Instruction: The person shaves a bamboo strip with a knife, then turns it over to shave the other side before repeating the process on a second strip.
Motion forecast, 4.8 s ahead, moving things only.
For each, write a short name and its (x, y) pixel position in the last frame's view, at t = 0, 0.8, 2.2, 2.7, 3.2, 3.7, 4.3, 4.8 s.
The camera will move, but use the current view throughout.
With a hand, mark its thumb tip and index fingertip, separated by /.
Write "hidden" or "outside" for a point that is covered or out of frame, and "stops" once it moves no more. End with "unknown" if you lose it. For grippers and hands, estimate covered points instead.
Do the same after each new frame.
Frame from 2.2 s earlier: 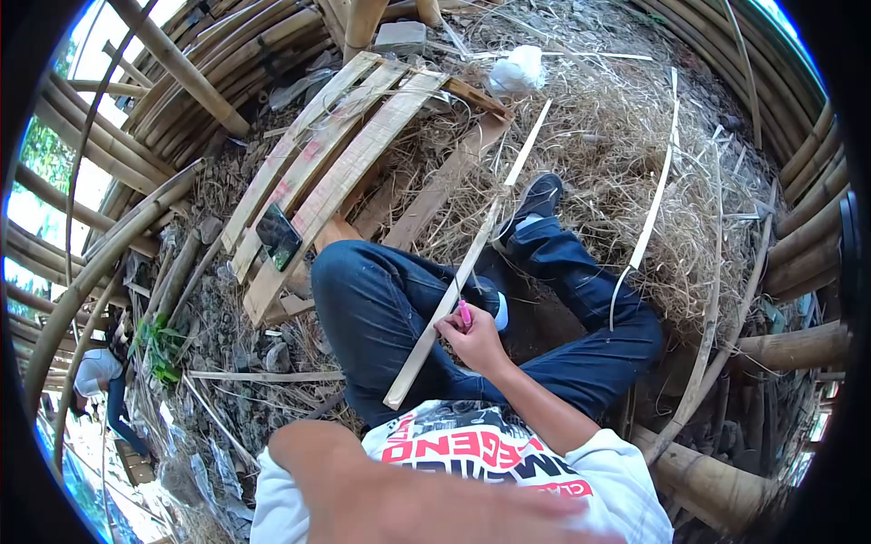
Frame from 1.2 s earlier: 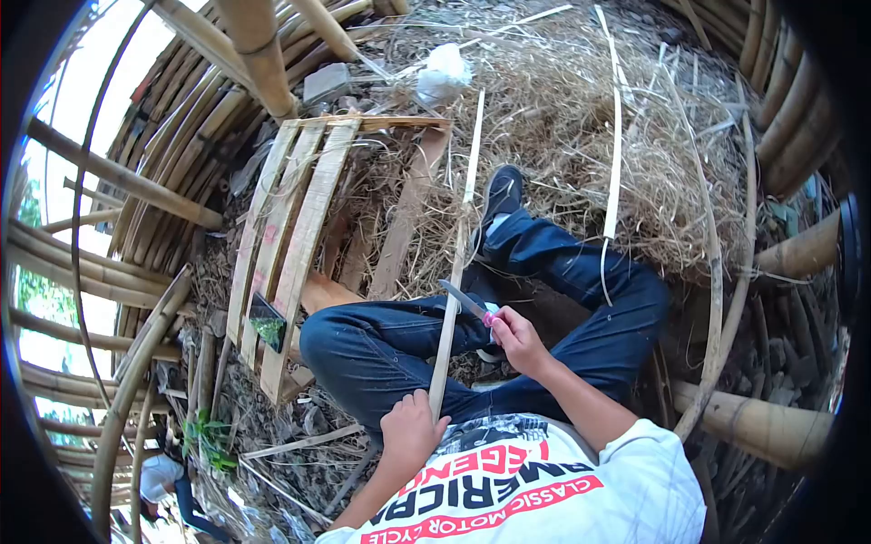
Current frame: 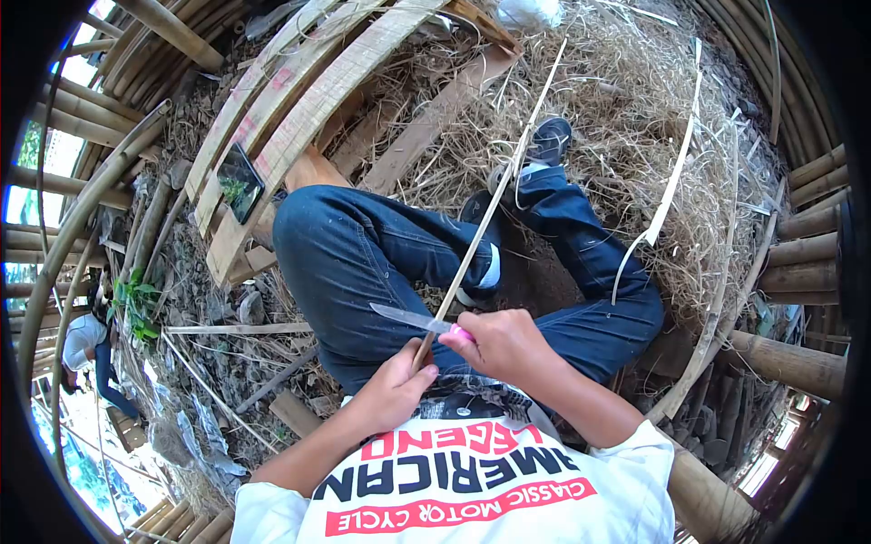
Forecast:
pink-handled knife: (430, 324) (430, 317) (437, 282) (439, 277) (441, 273) (431, 288) (459, 252) (459, 255)
long bamboo strip: (493, 207) (488, 217) (480, 219) (475, 221) (474, 223) (478, 217) stops
left hand: (434, 360)/(434, 357) (451, 377)/(438, 362) (442, 387)/(431, 363) stops
right hand: (443, 336)/(471, 334) (449, 325)/(465, 327) (455, 291)/(477, 296) (452, 291)/(475, 295) (457, 283)/(470, 289) (449, 298)/(461, 302) (470, 261)/(492, 275) (473, 262)/(490, 274)

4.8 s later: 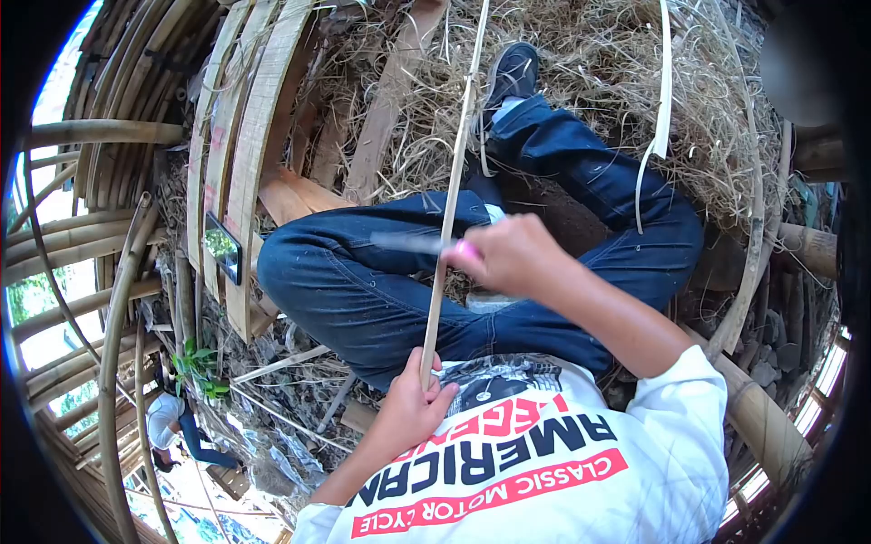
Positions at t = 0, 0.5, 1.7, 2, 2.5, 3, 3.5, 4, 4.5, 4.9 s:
pink-handled knife: (435, 246) (430, 253) (436, 228) (440, 214) (456, 183) (451, 186) (429, 251) (435, 223) (438, 220) (432, 255)
left hand: (455, 384)/(438, 368) (454, 385)/(437, 370) (432, 355)/(439, 362) (443, 360)/(442, 361) (449, 365)/(439, 365) stops
right hand: (449, 251)/(481, 251) (443, 260)/(475, 258) (461, 235)/(467, 231) (469, 212)/(467, 213) (477, 182)/(475, 177) (471, 189)/(472, 181) (453, 258)/(453, 245) (456, 228)/(458, 221) (462, 226)/(464, 220) (460, 261)/(460, 253)

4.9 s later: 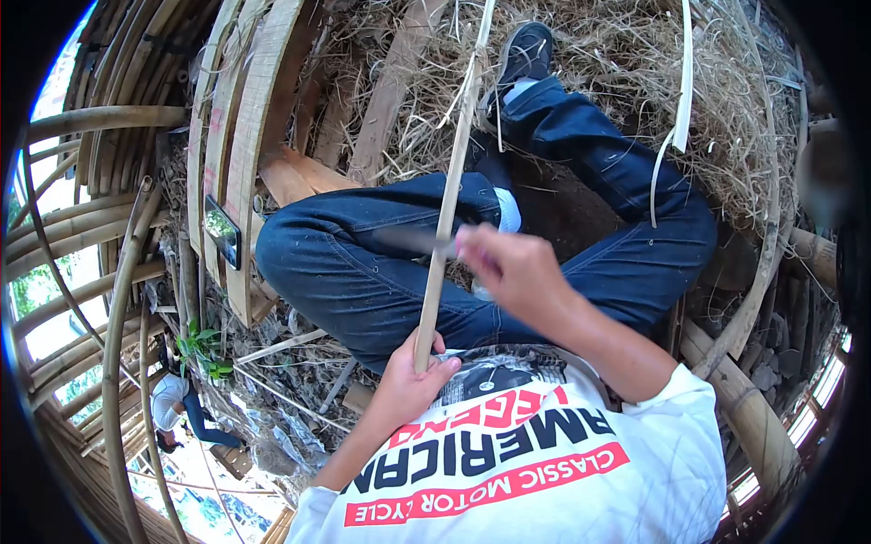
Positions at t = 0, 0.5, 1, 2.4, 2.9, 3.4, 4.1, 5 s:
pink-handled knife: (437, 243) (435, 247) (422, 309) (427, 292) (433, 282) (439, 262) (453, 219) (449, 204)
right hand: (466, 251)/(467, 242) (459, 257)/(460, 247) (451, 318)/(458, 307) (447, 301)/(477, 291) (452, 290)/(481, 281) (458, 269)/(485, 266) (463, 232)/(495, 229) (465, 209)/(493, 208)

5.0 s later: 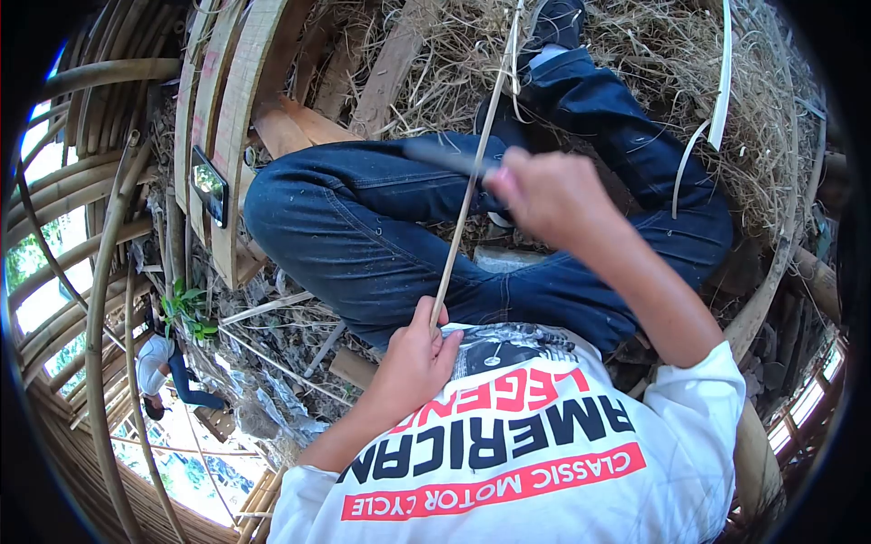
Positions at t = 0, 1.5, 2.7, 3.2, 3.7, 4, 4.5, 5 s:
pink-handled knife: (471, 166) (483, 237) (480, 221) (474, 228) (468, 224) (486, 190) (478, 199) (481, 236)
long bamboo strip: (483, 144) (498, 144) (494, 142) (489, 153) (487, 158) (485, 164) (484, 166) (474, 158)
left hand: (458, 331)/(443, 318) (456, 312)/(472, 351) (456, 316)/(481, 349) (458, 313)/(482, 347) (456, 315)/(479, 347) (454, 319)/(475, 352) (453, 316)/(473, 351) (436, 339)/(450, 339)
right hand: (490, 172)/(519, 175) (495, 260)/(517, 258) (495, 231)/(524, 229) (489, 239)/(518, 237) (482, 241)/(516, 237) (502, 208)/(526, 210) (495, 217)/(521, 222) (496, 260)/(517, 261)

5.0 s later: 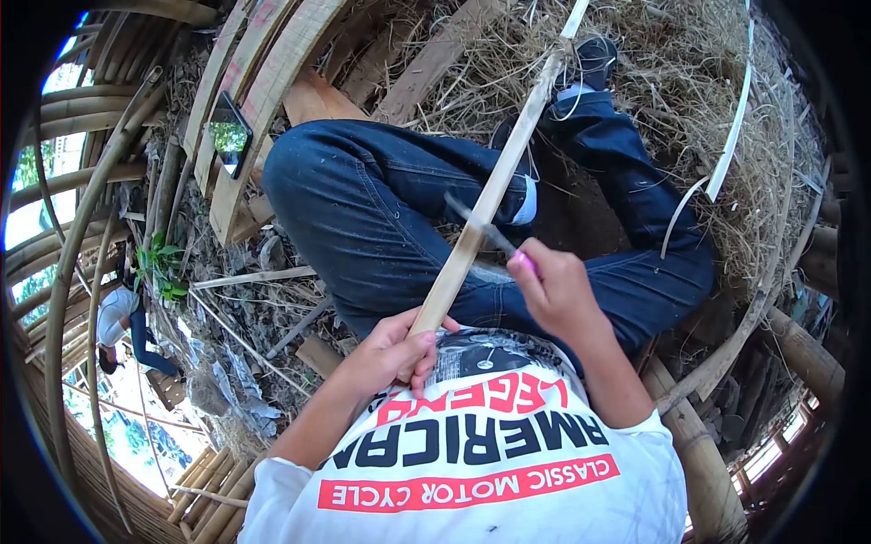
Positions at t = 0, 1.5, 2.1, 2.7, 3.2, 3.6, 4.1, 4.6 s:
pink-handled knife: (495, 237) (492, 231) (446, 262) (474, 227) (448, 246) (501, 200) (446, 260) (468, 226)
long bamboo strip: (506, 163) (514, 156) (510, 138) (516, 132) (517, 135) (508, 140) stops
left hand: (439, 325)/(449, 330) (442, 327)/(448, 337) (418, 319)/(421, 337) (422, 321)/(425, 336) (432, 328)/(429, 335) (425, 328)/(424, 335) (434, 329)/(426, 331) (433, 329)/(423, 332)
right hand: (507, 260)/(523, 266) (505, 251)/(527, 256) (463, 279)/(487, 280) (495, 243)/(509, 253) (472, 258)/(496, 265) (512, 218)/(532, 224) (472, 271)/(500, 273) (486, 240)/(506, 248)

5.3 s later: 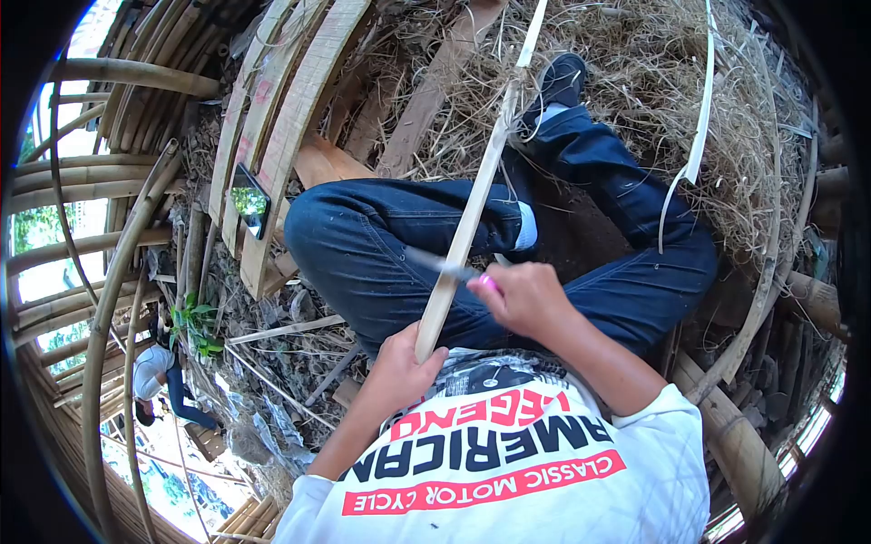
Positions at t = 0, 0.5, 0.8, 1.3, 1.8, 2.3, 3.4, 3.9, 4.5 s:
pink-handled knife: (457, 271) (471, 251) (474, 247) (492, 226) (461, 267) (476, 230) (501, 172) (489, 185) (463, 237)
left hand: (447, 347)/(436, 328) (447, 360)/(447, 336) (447, 364)/(448, 346) (450, 364)/(441, 348) (446, 366)/(450, 340) (447, 367)/(444, 341) (445, 365)/(432, 347) (451, 355)/(435, 342) (458, 347)/(435, 332)
right hand: (471, 281)/(499, 287) (484, 264)/(505, 272) (484, 260)/(509, 269) (499, 238)/(520, 250) (480, 273)/(504, 278) (490, 240)/(509, 252) (508, 182)/(527, 200) (497, 192)/(517, 213) (475, 247)/(500, 254)

